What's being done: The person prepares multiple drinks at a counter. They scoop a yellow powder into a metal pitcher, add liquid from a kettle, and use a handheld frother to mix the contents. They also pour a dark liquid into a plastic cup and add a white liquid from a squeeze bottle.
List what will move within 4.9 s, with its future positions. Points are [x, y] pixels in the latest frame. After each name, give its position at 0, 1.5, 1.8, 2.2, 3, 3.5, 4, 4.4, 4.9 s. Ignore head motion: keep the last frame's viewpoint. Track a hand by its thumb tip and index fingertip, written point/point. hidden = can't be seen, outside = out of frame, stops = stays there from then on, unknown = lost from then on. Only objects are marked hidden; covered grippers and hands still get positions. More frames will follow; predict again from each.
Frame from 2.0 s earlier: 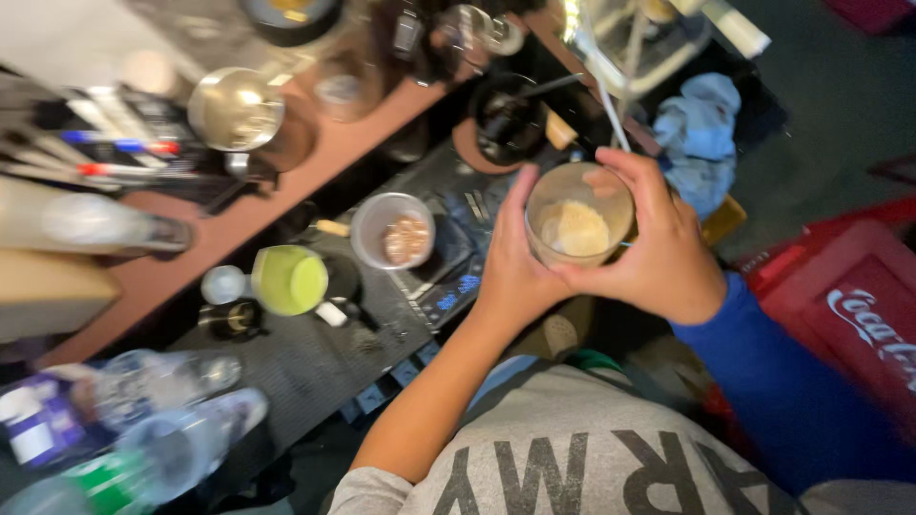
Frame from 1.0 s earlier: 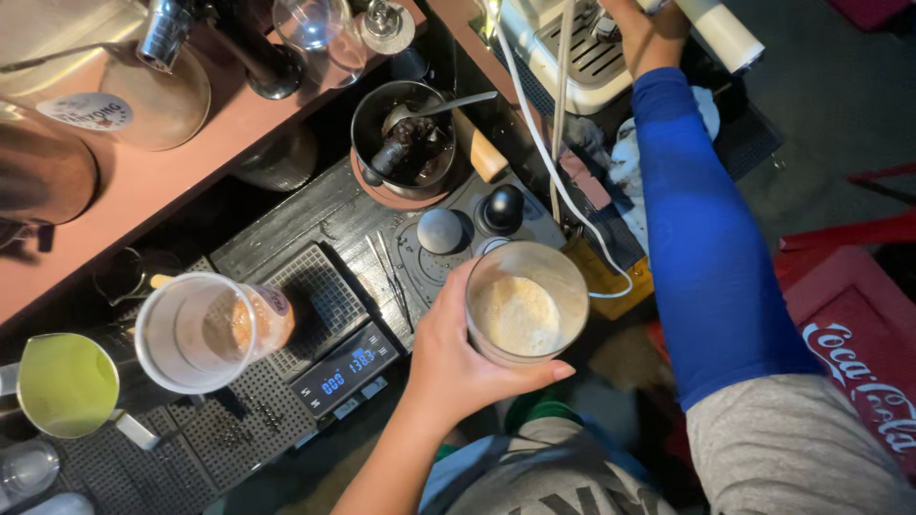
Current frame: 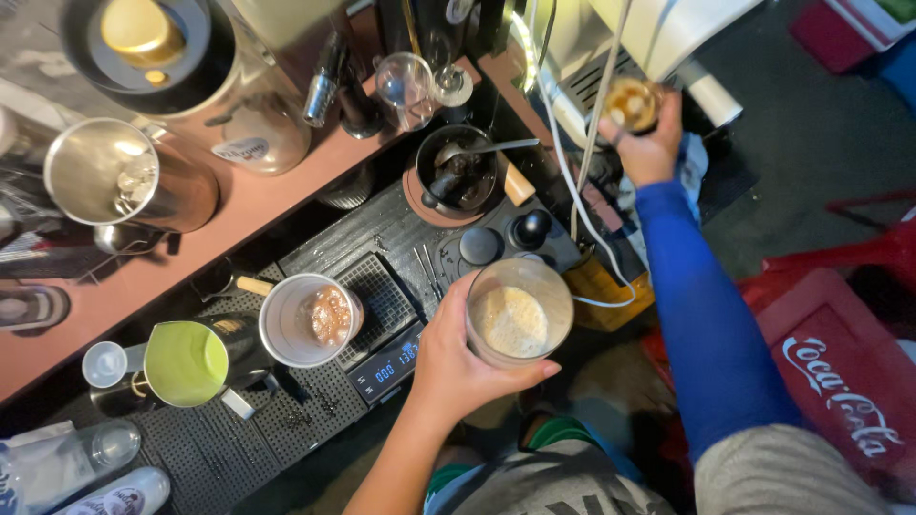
translucent cup of milky drink: [518, 312] outside outside outside outside outside outside outside outside
small spouted espresso glass: [631, 106] outside [222, 512] [249, 493] outside outside outside outside [237, 467]
left hand: [549, 370]/[485, 272] outside outside outside outside outside/[165, 496] outside outside outside
right hand: [602, 124]/[646, 88] outside outside/[200, 480] outside/[223, 458] outside outside outside outside/[202, 503] [237, 501]/[226, 432]

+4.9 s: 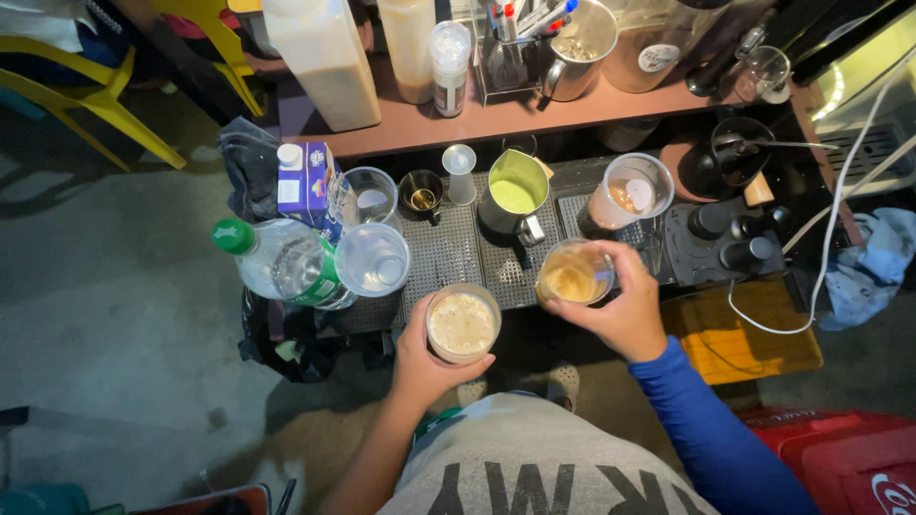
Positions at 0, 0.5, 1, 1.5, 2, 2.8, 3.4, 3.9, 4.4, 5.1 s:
translucent cup of milky drink: [462, 323] [433, 350] [423, 354] [420, 353] [427, 345] [482, 312] [497, 284] [495, 278] [532, 278] [745, 304]
small spouted espresso glass: [575, 275] [470, 271] [467, 281] [492, 292] [523, 287] [551, 273] [546, 219] [564, 185] [634, 205] outside
left hand: [489, 356]/[443, 292] [460, 380]/[411, 325] [450, 385]/[400, 331] [448, 380]/[397, 327] [454, 375]/[404, 318] [500, 352]/[460, 279] [525, 326]/[483, 247] [523, 321]/[476, 236] [557, 327]/[518, 230] [742, 362]/[745, 260]
right hand: [555, 299]/[588, 247] [454, 304]/[486, 241] [463, 312]/[473, 251] [483, 320]/[495, 263] [513, 319]/[535, 254] [555, 308]/[552, 238] [560, 249]/[499, 249] [564, 226]/[500, 249] [614, 243]/[567, 249] [855, 310]/[846, 290]

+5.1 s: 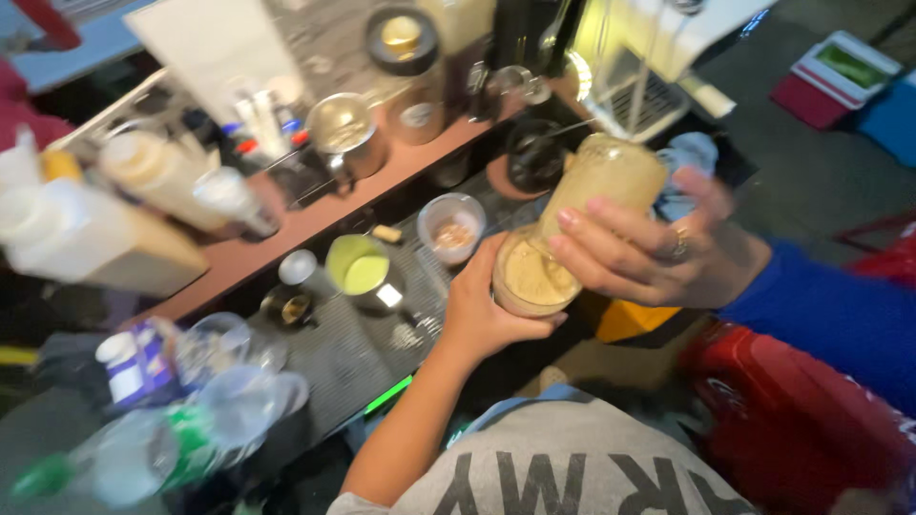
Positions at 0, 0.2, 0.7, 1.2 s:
translucent cup of milky drink: [535, 273] [610, 246] [631, 250] [604, 270]
small spouted espresso glass: [601, 193] [681, 192] [747, 161] [626, 126]
left hand: [558, 321]/[517, 239] [629, 289]/[596, 212] [658, 280]/[613, 223] [639, 291]/[578, 246]
right hand: [583, 247]/[554, 243] [668, 226]/[696, 167] [723, 178]/[756, 143] [602, 129]/[626, 111]

